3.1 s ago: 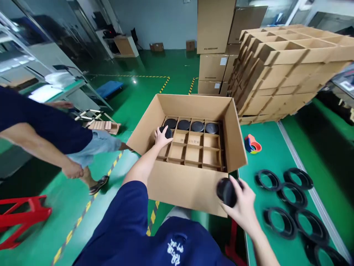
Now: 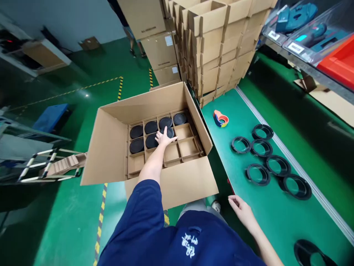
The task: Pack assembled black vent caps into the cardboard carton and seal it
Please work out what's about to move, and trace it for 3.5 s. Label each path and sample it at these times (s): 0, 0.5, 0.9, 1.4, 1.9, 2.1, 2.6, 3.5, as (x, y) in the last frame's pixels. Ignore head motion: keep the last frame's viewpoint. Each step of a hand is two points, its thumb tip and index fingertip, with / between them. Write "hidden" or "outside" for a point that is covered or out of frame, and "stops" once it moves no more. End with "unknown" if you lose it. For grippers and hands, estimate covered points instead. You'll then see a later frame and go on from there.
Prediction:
black vent cap: (168, 134) hidden hidden hidden hidden (175, 139) stops
black plastic ring: (313, 255) (319, 252) (296, 219) (310, 218) (310, 218) (327, 230) outside outside
right hand: (230, 200)/(228, 201) (280, 225)/(289, 225) (309, 229)/(299, 226) (352, 238)/(350, 237) outside outside outside outside/(341, 238)

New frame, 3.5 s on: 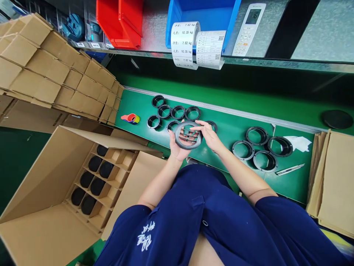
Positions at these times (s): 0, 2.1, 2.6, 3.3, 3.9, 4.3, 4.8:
black vent cap: (188, 135) (214, 127) stops
black vent cap: (337, 119) hidden hidden (183, 132) (194, 137) (193, 138) (219, 149)
left hand: (170, 127)/(184, 121) (189, 148)/(191, 151) (196, 148)/(194, 154) (168, 136)/(179, 126) (178, 131)/(192, 127) (180, 133)/(192, 131) (213, 143)/(218, 143)

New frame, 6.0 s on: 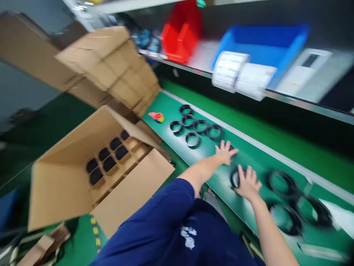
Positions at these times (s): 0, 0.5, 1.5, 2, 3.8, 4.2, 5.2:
black vent cap: (228, 154) (161, 166) (74, 195) (88, 192) hidden hidden hidden
black vent cap: (239, 178) (217, 173) (120, 146) (115, 147) hidden (137, 144) hidden
black plastic ring: (281, 183) (281, 183) (281, 183) (281, 183) (281, 183) (277, 175) (252, 156)
black plastic ring: (314, 211) (314, 211) (314, 211) (314, 211) (314, 211) (306, 201) (246, 174)
black plastic ring: (284, 219) (284, 219) (284, 219) (284, 219) (284, 219) (278, 208) (230, 164)
left hand: (228, 165)/(237, 150) (174, 173)/(168, 153) (102, 194)/(88, 191) (108, 189)/(101, 187) (152, 159)/(148, 146) (185, 164)/(187, 157) unknown
right hand: (232, 186)/(238, 166) (214, 173)/(226, 156) (128, 147)/(132, 139) (126, 147)/(129, 140) (248, 185)/(252, 177) (280, 200)/(272, 182) (258, 220)/(265, 211)

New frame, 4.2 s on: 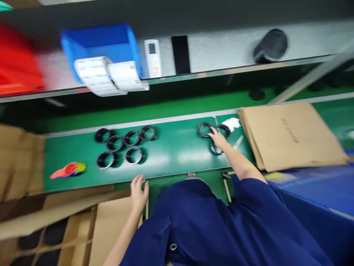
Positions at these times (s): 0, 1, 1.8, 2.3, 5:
black plastic ring: (206, 130) (162, 130) stops
black plastic ring: (222, 132) (170, 142) stops
black plastic ring: (217, 147) (154, 146) stops
black plastic ring: hidden outside outside outside (199, 130)
black plastic ring: hidden outside outside outside (195, 146)
right hand: (216, 141)/(207, 136) (204, 167)/(205, 158) (244, 238)/(263, 231) outside unknown

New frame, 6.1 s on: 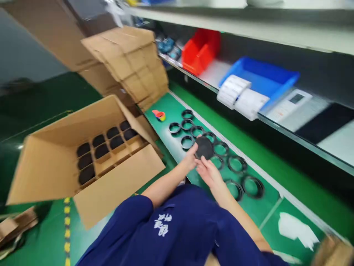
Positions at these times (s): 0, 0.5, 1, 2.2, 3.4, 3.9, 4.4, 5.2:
black vent cap: (204, 148) (196, 157) (206, 166) (212, 184) (234, 188) stops
black vent cap: outside outside outside outside outside outside (298, 177) (215, 166)
left hand: (199, 146)/(207, 142) (191, 138)/(208, 148) (202, 151)/(211, 158) (218, 171)/(223, 183) (205, 173)/(207, 170) unknown
right hand: (200, 158)/(198, 160) (207, 161)/(204, 154) (212, 170)/(216, 161) (201, 192)/(218, 174) (287, 187)/(295, 186) outside (330, 190)/(325, 191) (239, 181)/(233, 170)

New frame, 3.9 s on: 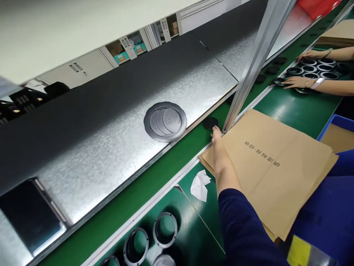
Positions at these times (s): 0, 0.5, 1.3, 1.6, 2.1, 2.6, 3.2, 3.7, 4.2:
black vent cap: (210, 123) (163, 168) outside outside outside outside outside outside (168, 232)
right hand: (214, 125)/(209, 126) (163, 173)/(166, 172) outside outside unknown

